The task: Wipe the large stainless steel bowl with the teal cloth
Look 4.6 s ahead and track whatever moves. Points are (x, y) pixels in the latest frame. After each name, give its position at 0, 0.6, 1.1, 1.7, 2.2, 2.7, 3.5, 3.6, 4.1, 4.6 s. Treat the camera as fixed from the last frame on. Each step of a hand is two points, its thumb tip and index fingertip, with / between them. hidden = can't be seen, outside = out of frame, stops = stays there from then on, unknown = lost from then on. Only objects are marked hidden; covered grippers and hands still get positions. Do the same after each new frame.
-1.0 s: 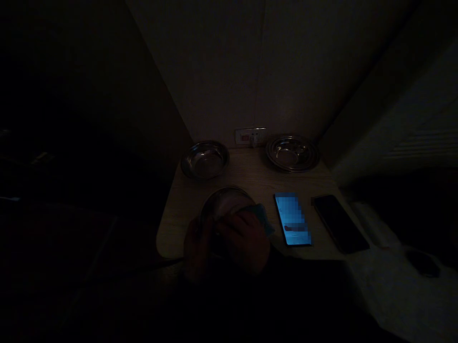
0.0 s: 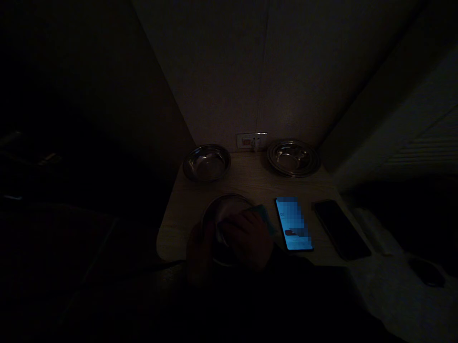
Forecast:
teal cloth: (261, 214) (261, 201) (252, 214) (241, 230) (259, 221) (258, 219) (261, 203) (259, 214) (259, 207) (236, 215)
right hand: (224, 226)/(219, 221) (224, 218)/(221, 212) (235, 203)/(229, 199) (243, 230)/(237, 222) (237, 242)/(231, 238) (226, 235)/(222, 231) (225, 224)/(222, 220) (226, 224)/(223, 221) (229, 222)/(225, 219) (229, 220)/(227, 217)

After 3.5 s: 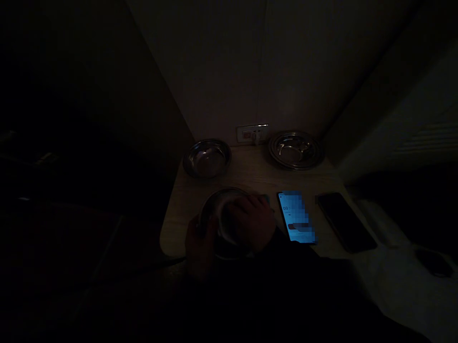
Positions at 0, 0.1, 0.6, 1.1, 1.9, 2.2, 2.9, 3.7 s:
teal cloth: (263, 200) (261, 212) (262, 205) (238, 213) (244, 229) (263, 219) (265, 199) (267, 196)
left hand: (213, 218)/(207, 216) (213, 218)/(207, 217) (213, 219)/(207, 217) (213, 218)/(207, 218) (209, 220)/(213, 225) (209, 221)/(213, 221) (213, 218)/(215, 218) (214, 216)/(215, 217)
right hand: (227, 222)/(224, 218) (228, 222)/(224, 219) (231, 220)/(227, 217) (231, 218)/(229, 215) (245, 238)/(238, 232) (243, 242)/(236, 237) (228, 224)/(224, 220) (227, 219)/(223, 214)

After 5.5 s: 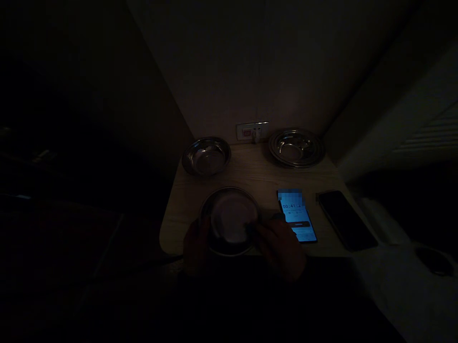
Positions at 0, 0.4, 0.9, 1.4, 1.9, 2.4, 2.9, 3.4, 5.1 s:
teal cloth: (252, 229) (254, 229) (262, 208) (259, 220) (265, 206) (266, 204) (264, 212) (260, 212) (268, 218)
right hand: (258, 235)/(251, 226) (254, 239)/(247, 234) (228, 225)/(223, 219) (230, 239)/(219, 232) (233, 220)/(223, 212) (233, 219)/(222, 211) (231, 218)/(221, 211) (228, 213)/(219, 207) (251, 239)/(240, 229)

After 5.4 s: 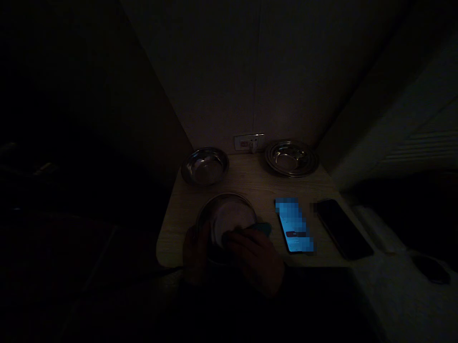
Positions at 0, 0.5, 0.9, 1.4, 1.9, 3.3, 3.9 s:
teal cloth: (259, 229) (260, 223) (262, 213) (261, 206) (260, 204) (256, 196) (251, 217)
right hand: (236, 251)/(226, 242) (231, 241)/(222, 233) (228, 235)/(220, 227) (227, 230)/(219, 223) (230, 228)/(222, 223) (223, 225)/(213, 222) (224, 235)/(213, 229)

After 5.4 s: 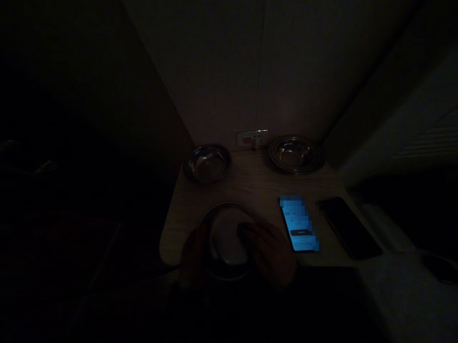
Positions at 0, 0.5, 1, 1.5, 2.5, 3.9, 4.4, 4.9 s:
large stainless steel bowl: (229, 241) (230, 236) (231, 236) (232, 236) (232, 240) hidden (231, 232) (228, 234)
teal cloth: (245, 231) (268, 230) (237, 229) (237, 222) (267, 224) (251, 239) (262, 237) (270, 241)
left hand: (206, 229)/(208, 227) (210, 228)/(210, 228) (211, 230)/(212, 230) (212, 229)/(212, 228) (218, 231)/(215, 229) unknown
right hand: (251, 243)/(240, 231) (237, 235)/(230, 225) (238, 236)/(230, 227) (235, 229)/(226, 221) (231, 224)/(221, 217) (257, 248)/(246, 237) (234, 256)/(225, 248) (236, 234)/(229, 225)

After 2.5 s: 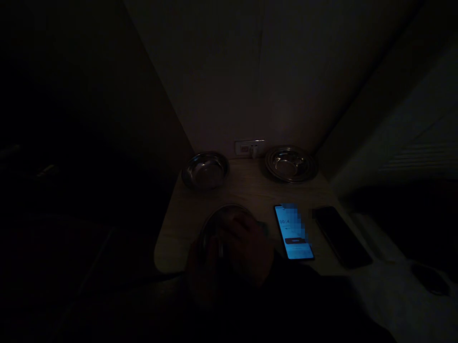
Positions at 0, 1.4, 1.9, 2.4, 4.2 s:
teal cloth: (262, 229) (246, 243) (257, 241) (264, 245) hidden
right hand: (227, 228)/(218, 221) (252, 252)/(241, 242) (229, 259)/(220, 251) (231, 237)/(225, 228) (225, 222)/(219, 218)

